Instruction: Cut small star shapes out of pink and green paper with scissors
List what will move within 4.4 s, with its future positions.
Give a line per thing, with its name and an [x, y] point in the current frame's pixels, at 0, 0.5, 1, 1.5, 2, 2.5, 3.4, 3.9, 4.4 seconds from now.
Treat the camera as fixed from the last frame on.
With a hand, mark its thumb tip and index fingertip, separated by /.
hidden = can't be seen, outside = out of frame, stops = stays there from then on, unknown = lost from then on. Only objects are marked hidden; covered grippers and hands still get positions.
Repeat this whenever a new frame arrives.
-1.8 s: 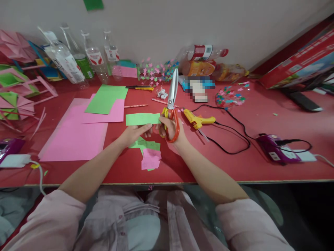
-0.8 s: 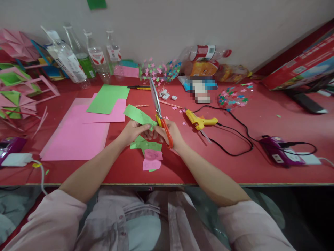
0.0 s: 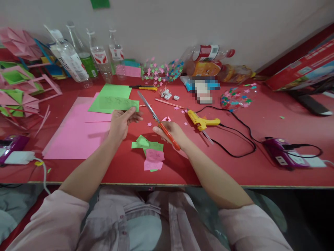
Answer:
green paper strip with drawn stars: [120, 105] [117, 104] [119, 103] [118, 104] [118, 103] [118, 103] [118, 102] [118, 104] [124, 110]
left hand: [136, 107]/[137, 113] [134, 105]/[135, 112] [136, 105]/[137, 112] [136, 105]/[137, 114] [136, 105]/[137, 113] [134, 106]/[136, 112] [135, 105]/[136, 113] [128, 105]/[129, 113] [134, 105]/[136, 115]
right hand: [149, 128]/[162, 133] [146, 134]/[160, 137] [146, 130]/[159, 138] [146, 129]/[159, 138] [146, 130]/[160, 139] [146, 130]/[160, 137] [146, 130]/[160, 137] [150, 128]/[159, 138] [150, 127]/[156, 138]

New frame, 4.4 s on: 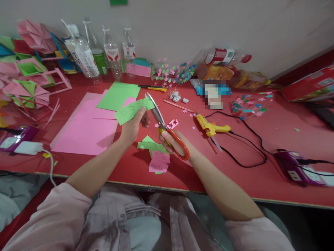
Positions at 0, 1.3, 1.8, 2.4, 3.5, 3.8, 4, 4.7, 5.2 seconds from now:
green paper strip with drawn stars: [134, 110] [134, 110] [134, 110] [127, 99] [134, 82] stops
left hand: [145, 105]/[145, 116] [145, 105]/[145, 117] [144, 105]/[144, 117] [147, 104]/[142, 114] [139, 102]/[136, 109] stops

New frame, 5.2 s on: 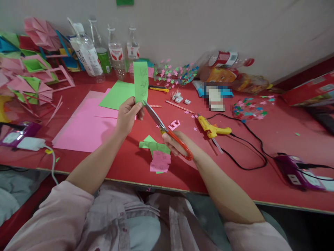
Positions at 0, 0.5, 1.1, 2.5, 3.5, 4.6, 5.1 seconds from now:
green paper strip with drawn stars: [141, 82] [141, 83] [137, 82] [130, 91] [130, 91] [150, 81] [145, 80]
right hand: [160, 132]/[169, 143] [159, 132]/[169, 142] [158, 132]/[167, 143] [159, 132]/[162, 143] [157, 131]/[167, 142] [154, 133]/[168, 141] [153, 134]/[166, 142]

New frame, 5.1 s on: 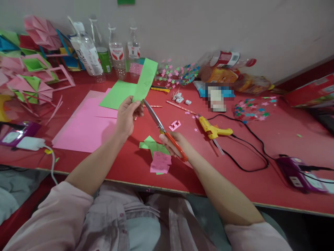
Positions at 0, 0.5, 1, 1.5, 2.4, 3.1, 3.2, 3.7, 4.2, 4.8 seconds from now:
green paper strip with drawn stars: [146, 80] [151, 84] [153, 83] [159, 96] [159, 98] [160, 100] [160, 100] [160, 100] [153, 84] [155, 85]
right hand: [153, 135]/[166, 142] [157, 133]/[166, 143] [157, 133]/[170, 142] [158, 134]/[167, 144] [157, 133]/[169, 144] [157, 133]/[170, 143] [157, 132]/[168, 143] [157, 133]/[167, 144] [160, 132]/[165, 145] [160, 132]/[166, 145]

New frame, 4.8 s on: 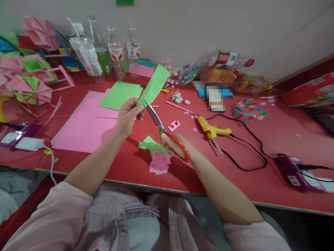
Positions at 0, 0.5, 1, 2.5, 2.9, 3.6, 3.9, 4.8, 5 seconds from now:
green paper strip with drawn stars: [154, 85] [152, 85] [151, 85] [151, 110] [154, 113] stops
left hand: [143, 105]/[141, 109] [144, 105]/[141, 109] [144, 105]/[141, 110] [138, 101]/[136, 104] [139, 104]/[137, 106] stops

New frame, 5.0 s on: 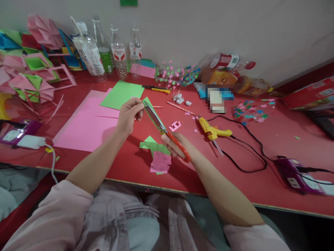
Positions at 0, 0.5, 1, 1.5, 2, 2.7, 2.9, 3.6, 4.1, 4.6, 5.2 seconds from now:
green paper strip with drawn stars: [155, 114] [152, 116] [162, 111] [164, 107] [163, 106] [163, 105] [164, 105] [160, 113] [152, 113] [149, 112] [147, 107]

